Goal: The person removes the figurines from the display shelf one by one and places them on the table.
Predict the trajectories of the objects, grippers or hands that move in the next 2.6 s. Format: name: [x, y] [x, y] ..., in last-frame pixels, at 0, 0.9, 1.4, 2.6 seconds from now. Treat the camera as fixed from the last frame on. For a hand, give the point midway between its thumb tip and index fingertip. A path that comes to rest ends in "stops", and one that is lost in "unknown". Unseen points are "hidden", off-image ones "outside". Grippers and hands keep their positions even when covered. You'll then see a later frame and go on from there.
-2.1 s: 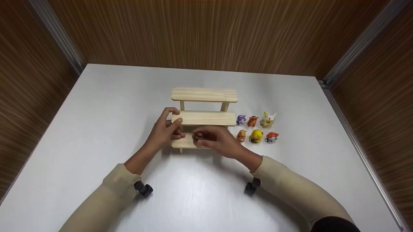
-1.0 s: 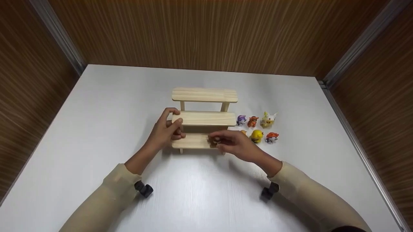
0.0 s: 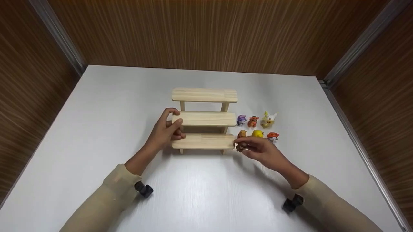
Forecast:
right hand: [242, 146] [245, 152] [245, 152] [249, 139]

